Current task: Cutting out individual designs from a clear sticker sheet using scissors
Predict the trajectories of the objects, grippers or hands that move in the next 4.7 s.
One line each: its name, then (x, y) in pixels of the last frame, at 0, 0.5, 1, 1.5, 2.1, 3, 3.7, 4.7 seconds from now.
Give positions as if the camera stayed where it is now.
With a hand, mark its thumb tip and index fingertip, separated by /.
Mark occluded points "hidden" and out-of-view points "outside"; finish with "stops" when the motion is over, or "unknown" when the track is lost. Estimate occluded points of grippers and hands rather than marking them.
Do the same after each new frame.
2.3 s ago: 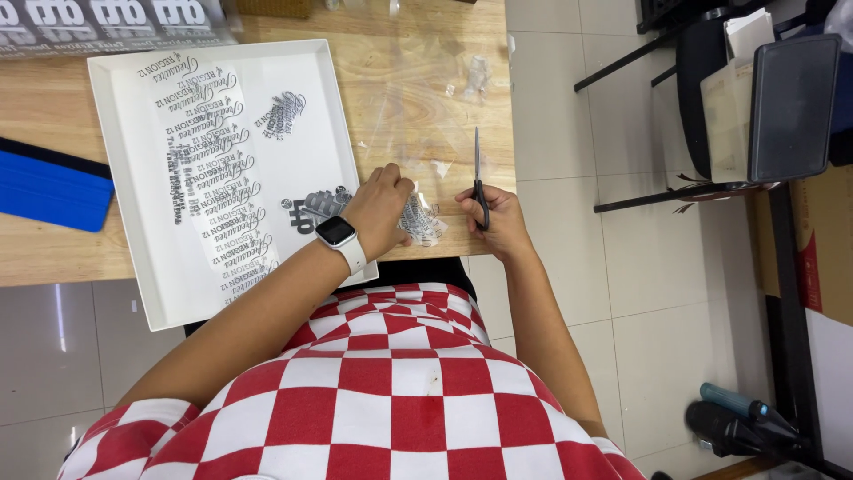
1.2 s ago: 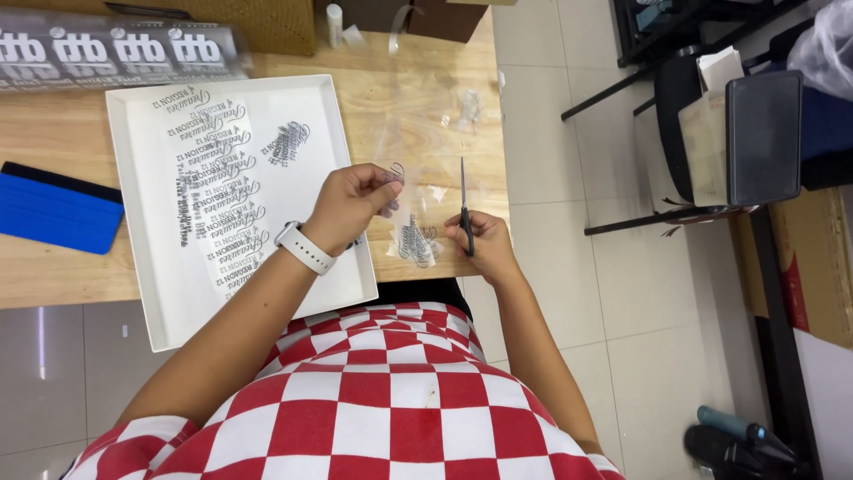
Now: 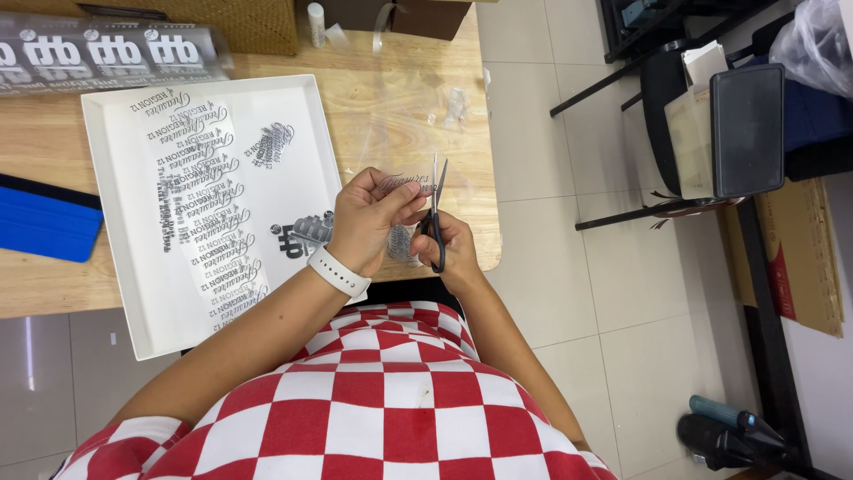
black-handled scissors: (436, 215) (436, 216) (431, 220) (425, 232) (426, 235) (437, 225) (432, 225) (423, 237)
clear sticker with black lettering: (407, 181) (405, 183) (402, 174) (407, 181) (408, 183) (412, 201) (410, 198) (410, 186)
left hand: (416, 185)/(402, 189) (414, 184)/(401, 189) (409, 173)/(403, 176) (405, 189)/(403, 168) (404, 189)/(403, 176) (421, 208)/(414, 198) (415, 202)/(408, 190) (406, 202)/(403, 177)
right hand: (411, 235)/(408, 222) (413, 238)/(410, 224) (408, 247)/(408, 235) (409, 264)/(407, 248) (412, 266)/(411, 249) (446, 236)/(409, 240) (425, 243)/(412, 241) (413, 260)/(403, 254)

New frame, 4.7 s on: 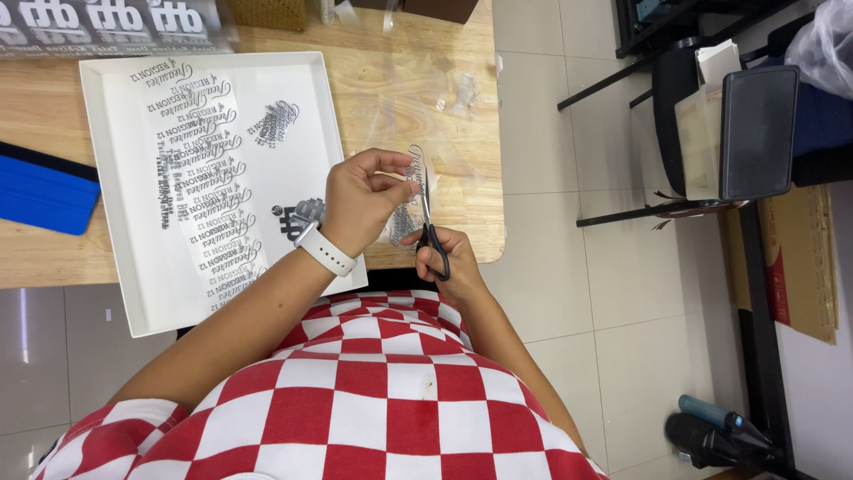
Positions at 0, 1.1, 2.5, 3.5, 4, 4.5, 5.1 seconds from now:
clear sticker with black lettering: (417, 172) (417, 174) (425, 191) (418, 203) (442, 209) (444, 196) (445, 187)
left hand: (413, 188)/(410, 162) (414, 184)/(409, 162) (418, 198)/(423, 176) (416, 175)/(420, 163) (425, 196)/(423, 179) (428, 196)/(427, 188) (424, 190)/(425, 186)
right hand: (417, 248)/(406, 242) (413, 245)/(404, 239) (427, 243)/(411, 238) (414, 249)/(409, 243) (433, 240)/(412, 237) stops

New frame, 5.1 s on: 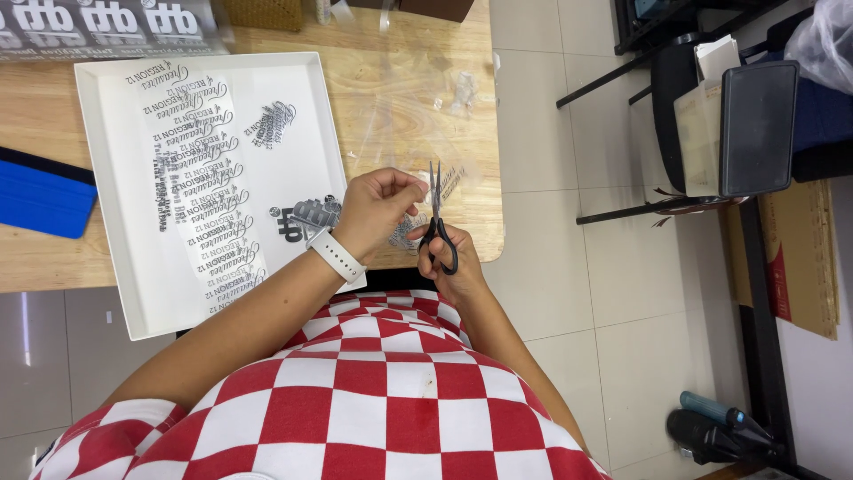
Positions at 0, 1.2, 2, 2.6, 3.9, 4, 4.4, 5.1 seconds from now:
clear sticker with black lettering: (443, 187) (446, 180) (437, 191) (422, 185) (414, 212) stops
left hand: (422, 189)/(423, 186) (419, 191)/(420, 188) (412, 179)/(407, 179) (415, 190)/(409, 188) (416, 192)/(419, 187) (417, 191)/(420, 187) (415, 187)/(419, 184) (424, 195)/(432, 194)
right hand: (433, 236)/(412, 234) (426, 238)/(415, 234) (416, 247)/(413, 241) (408, 237)/(408, 239) (413, 252)/(417, 241) (412, 250)/(415, 242) (413, 250)/(415, 242) (427, 246)/(416, 242)

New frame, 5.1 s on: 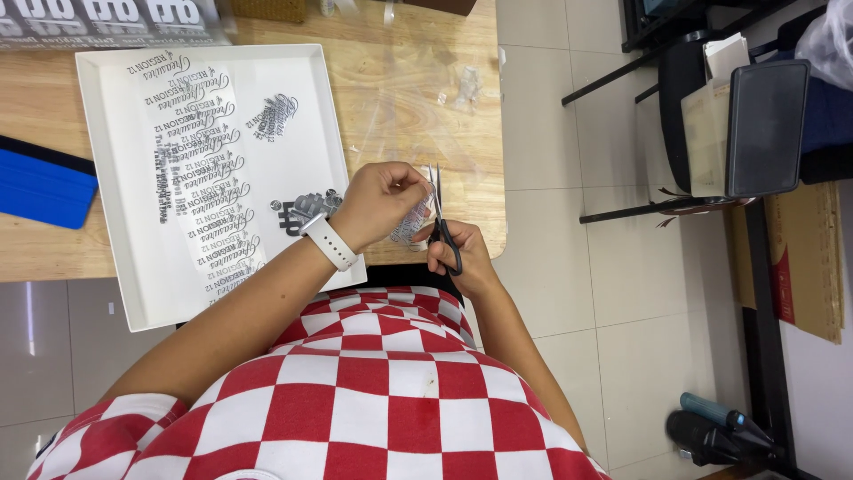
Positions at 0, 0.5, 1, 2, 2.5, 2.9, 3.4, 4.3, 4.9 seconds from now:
black-handled scissors: (440, 220) (444, 220) (449, 215) (454, 208) (469, 192) (465, 192) (464, 192) (431, 215) (431, 215)
clear sticker with black lettering: (418, 211) (423, 207) (425, 195) (419, 185) (277, 116) (274, 116) (274, 116) hidden hidden
clear sticker with black lettering: hidden hidden hidden hidden hidden hidden (406, 208) (399, 174) (403, 167)
left hand: (426, 191)/(434, 190) (427, 191)/(434, 192) (430, 180)/(435, 182) (432, 174)/(433, 173) (279, 122)/(274, 102) (393, 242)/(404, 197) (388, 234)/(404, 197) (411, 175)/(405, 163) (404, 169)/(398, 148)
right hand: (429, 243)/(417, 238) (428, 242)/(424, 236) (433, 242)/(433, 231) (438, 236)/(445, 225) (451, 210)/(450, 211) (446, 210)/(449, 208) (444, 210)/(447, 208) (412, 244)/(409, 226) (415, 245)/(412, 230)

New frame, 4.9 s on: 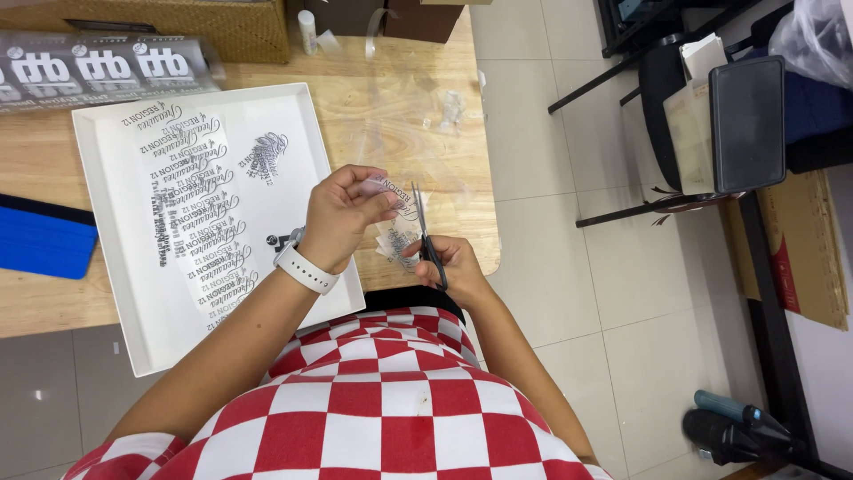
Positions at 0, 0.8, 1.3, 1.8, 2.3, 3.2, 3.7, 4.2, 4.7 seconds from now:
black-handled scissors: (424, 237) (416, 252) (434, 237) (431, 236) (411, 225) (424, 220) (423, 210) (421, 219) (418, 231)
clear sticker with black lettering: (392, 195) (400, 197) (408, 209) (405, 207) (382, 194) (387, 172) (390, 174) (386, 168) (389, 174)
left hand: (393, 197)/(387, 177) (402, 185)/(391, 176) (412, 216)/(414, 193) (412, 209)/(412, 195) (380, 201)/(385, 188) (394, 174)/(387, 173) (398, 175)/(391, 177) (388, 170)/(391, 166) (389, 185)/(371, 151)
right hand: (410, 268)/(407, 253) (408, 292)/(403, 269) (435, 263)/(413, 256) (422, 262)/(411, 252) (394, 245)/(398, 242) (405, 247)/(401, 232) (399, 241)/(403, 225) (403, 251)/(403, 238) (411, 266)/(407, 249)

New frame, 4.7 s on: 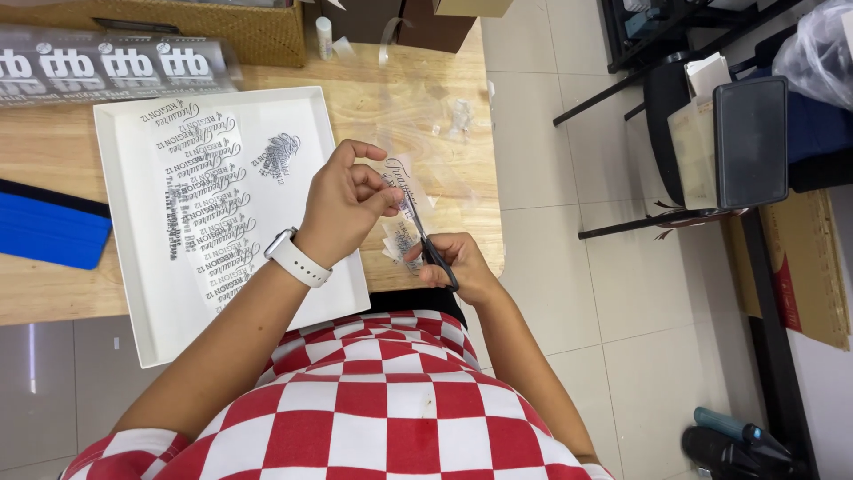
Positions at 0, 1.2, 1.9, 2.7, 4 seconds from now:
black-handled scissors: (424, 240) (439, 231) (437, 231) (428, 245) (429, 241)
clear sticker with black lettering: (399, 184) (412, 203) (416, 206) (400, 186) (411, 198)
left hand: (397, 194)/(381, 160) (413, 206)/(414, 189) (415, 209)/(419, 199) (395, 187)/(388, 172) (404, 191)/(402, 181)
right hand: (416, 274)/(412, 257) (441, 255)/(417, 252) (426, 253)/(418, 248) (412, 271)/(409, 261) (414, 272)/(415, 258)

